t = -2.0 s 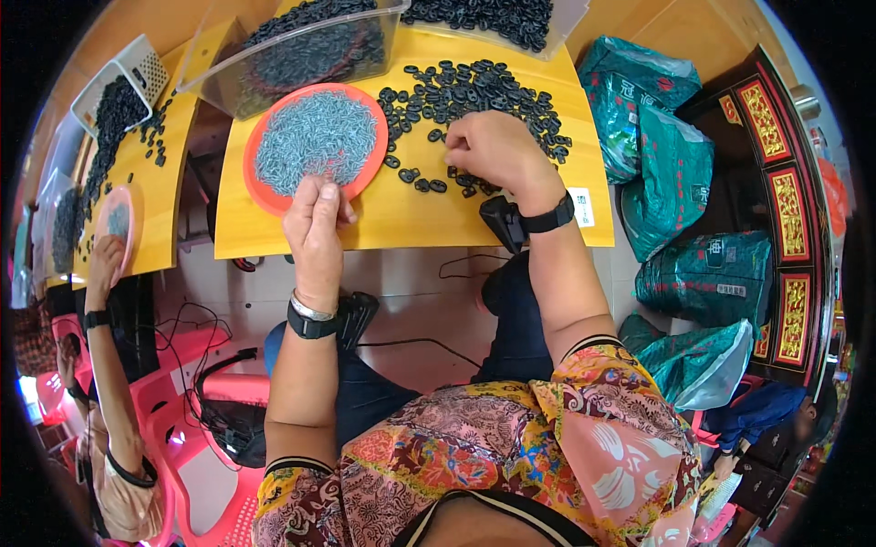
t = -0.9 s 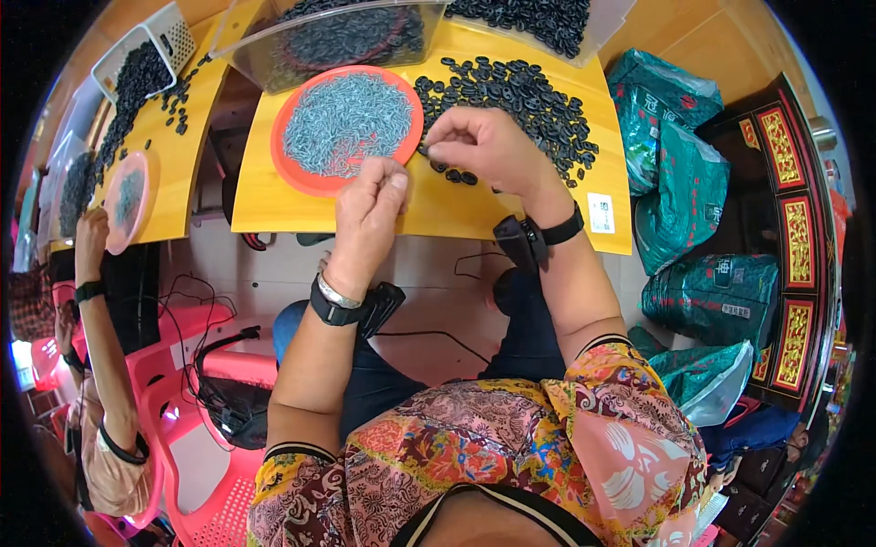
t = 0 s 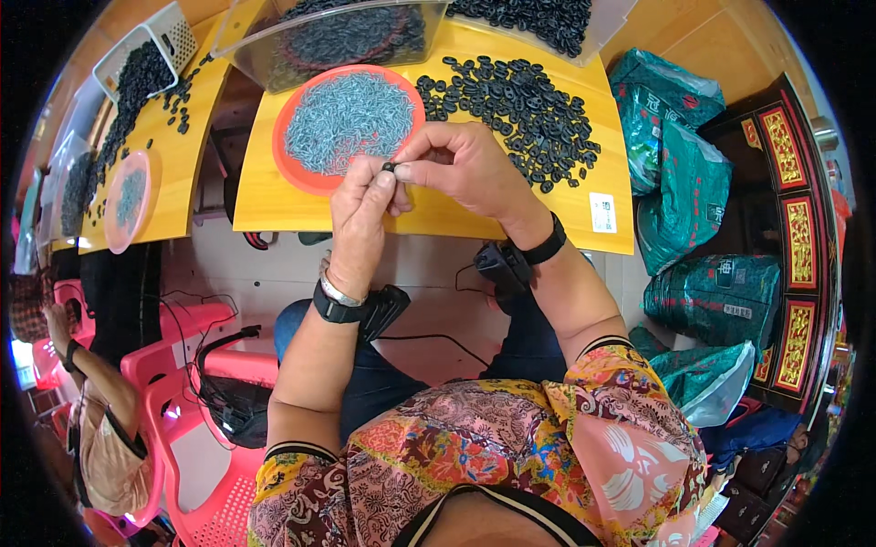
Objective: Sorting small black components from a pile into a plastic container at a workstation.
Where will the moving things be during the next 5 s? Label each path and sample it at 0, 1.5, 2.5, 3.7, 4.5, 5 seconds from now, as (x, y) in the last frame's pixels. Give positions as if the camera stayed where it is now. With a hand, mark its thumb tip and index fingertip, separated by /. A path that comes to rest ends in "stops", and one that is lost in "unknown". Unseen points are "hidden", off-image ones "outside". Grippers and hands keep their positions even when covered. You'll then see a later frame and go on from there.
small black oval component: (389, 167) (356, 153) (376, 159) (356, 160) (371, 161) (378, 166)
left hand: (387, 174)/(398, 180) (355, 158)/(365, 168) (375, 164)/(381, 174) (355, 164)/(366, 176) (367, 166)/(375, 175) (372, 170)/(380, 178)
right hand: (403, 174)/(401, 170) (401, 141)/(401, 137) (388, 142)/(382, 132) (472, 101)/(469, 90) (520, 119)/(523, 113) (503, 112)/(508, 105)

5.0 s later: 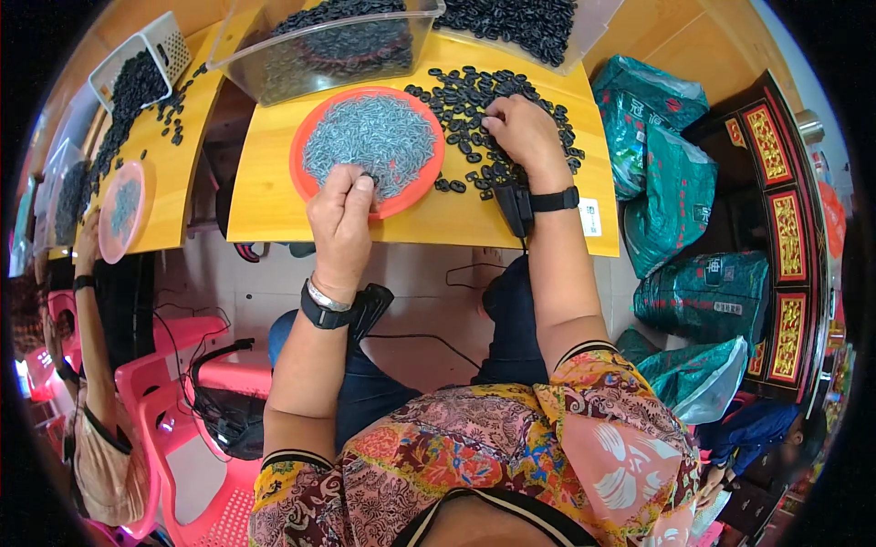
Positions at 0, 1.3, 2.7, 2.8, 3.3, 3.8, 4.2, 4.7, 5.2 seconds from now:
small black oval component: (368, 176) (368, 178) (370, 178) (371, 176) (371, 176) (374, 176) (382, 182) stops
small black oval component: hidden (454, 144) (422, 126) (411, 134) (376, 170) (377, 169) (384, 179) (387, 181) (391, 182)
left hand: (363, 181)/(371, 188) (363, 181)/(370, 192) (365, 182)/(373, 192) (366, 181)/(373, 192) (368, 182)/(375, 193) (372, 184)/(379, 192) (376, 183)/(383, 193) stops
right hand: (490, 122)/(494, 115) (459, 148)/(460, 141) (430, 129)/(423, 120) (417, 139)/(411, 128) (382, 175)/(375, 165) (386, 170)/(377, 161) (384, 174)/(376, 167) (384, 178)/(375, 175) (384, 180)/(373, 176)

